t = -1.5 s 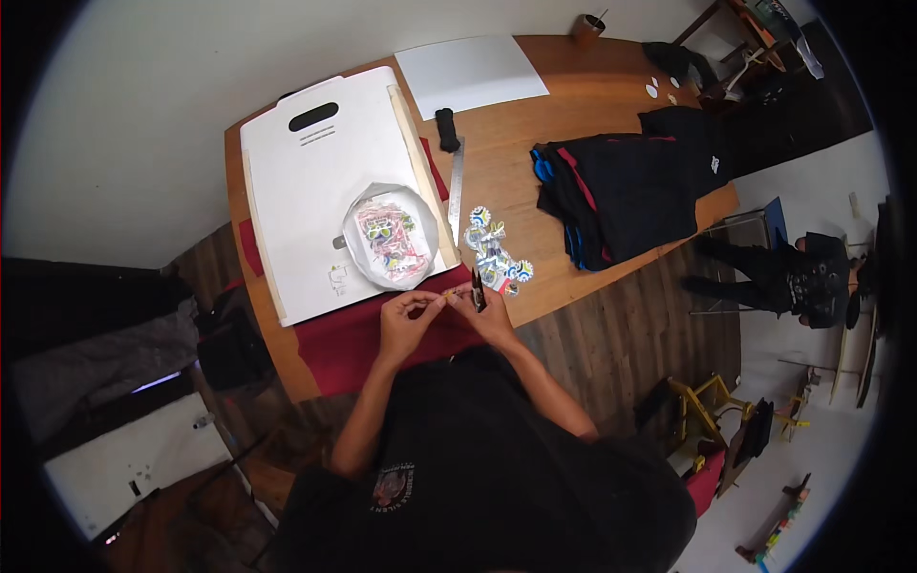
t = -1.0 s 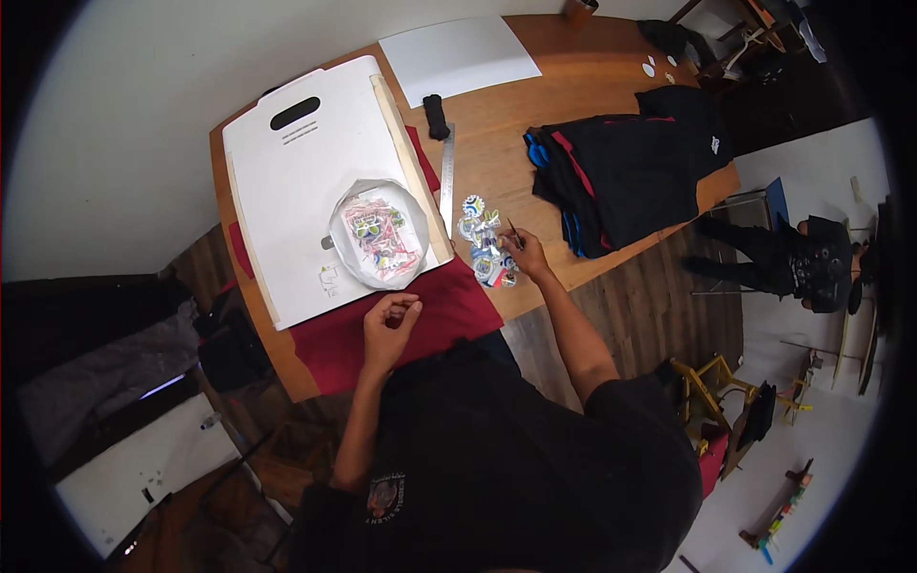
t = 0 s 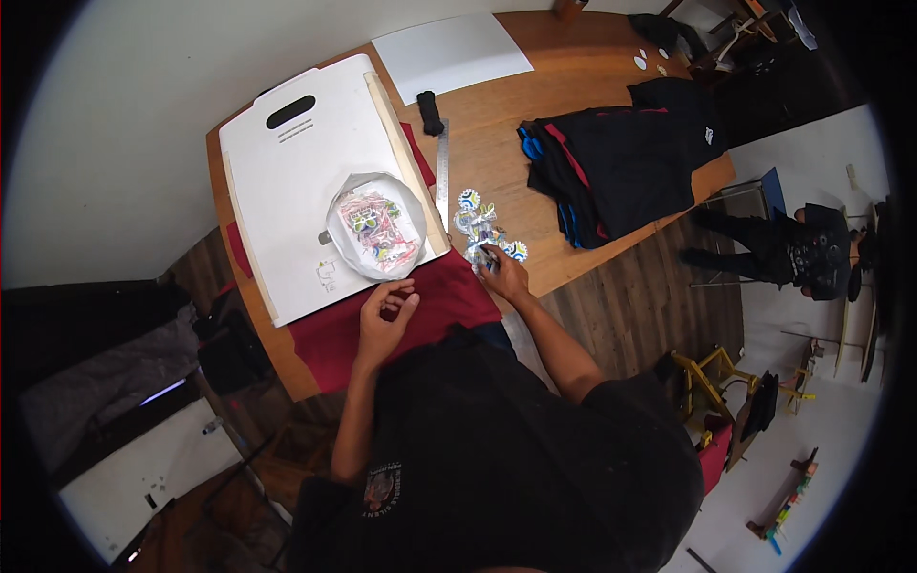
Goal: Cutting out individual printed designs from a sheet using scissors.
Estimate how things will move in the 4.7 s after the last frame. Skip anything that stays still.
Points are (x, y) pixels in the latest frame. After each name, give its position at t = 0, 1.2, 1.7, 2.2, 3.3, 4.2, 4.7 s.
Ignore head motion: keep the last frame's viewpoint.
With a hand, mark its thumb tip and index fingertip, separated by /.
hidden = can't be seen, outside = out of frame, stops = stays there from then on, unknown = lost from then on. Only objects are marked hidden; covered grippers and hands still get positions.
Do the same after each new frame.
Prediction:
black thread snips: (490, 258) (479, 243) (482, 238) (488, 243) (438, 216) (435, 213) (439, 225)
blue and black round printed design: hidden hidden (471, 242) (478, 244) (405, 219) (403, 214) (404, 231)
left hand: (410, 294)/(406, 278) (405, 293)/(402, 279) (399, 292)/(396, 277) (407, 295)/(403, 281) (388, 220)/(376, 206) (385, 221)/(376, 203) (382, 242)/(382, 230)
right hand: (475, 261)/(480, 243) (472, 251)/(464, 232) (480, 250)/(465, 228) (480, 248)/(472, 230) (406, 223)/(410, 215) (407, 216)/(412, 218) (419, 230)/(412, 220)

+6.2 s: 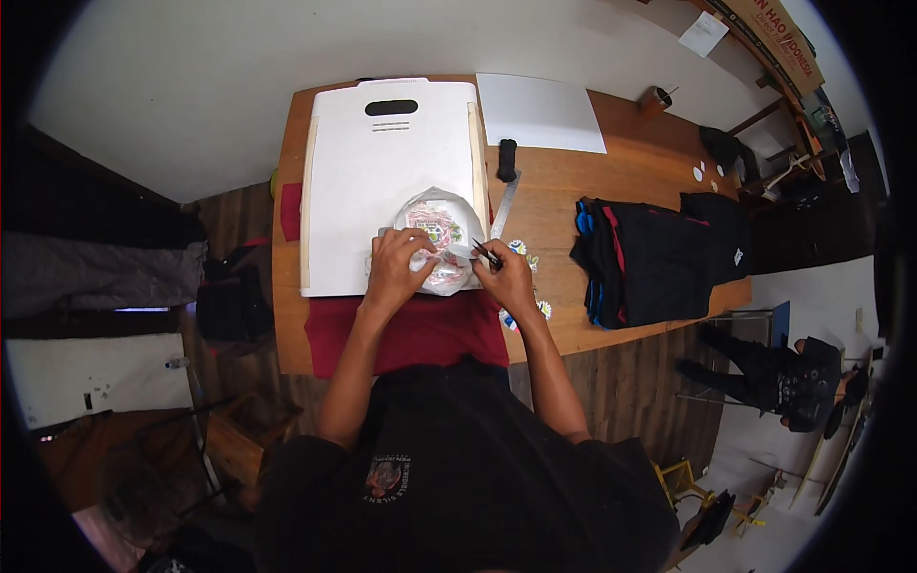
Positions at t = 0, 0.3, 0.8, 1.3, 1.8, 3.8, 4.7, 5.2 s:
black thread snips: (487, 255) (493, 248) (493, 256) (487, 275) (465, 263) stops
blue and black round printed design: (456, 256) (459, 251) (440, 249) (433, 245) (435, 246) hidden (437, 253) (436, 253)
right hand: (472, 260)/(477, 248) (465, 246)/(467, 249) (467, 246)/(474, 248) (459, 272)/(475, 271) (470, 268)/(445, 276) (468, 269)/(446, 285) stops

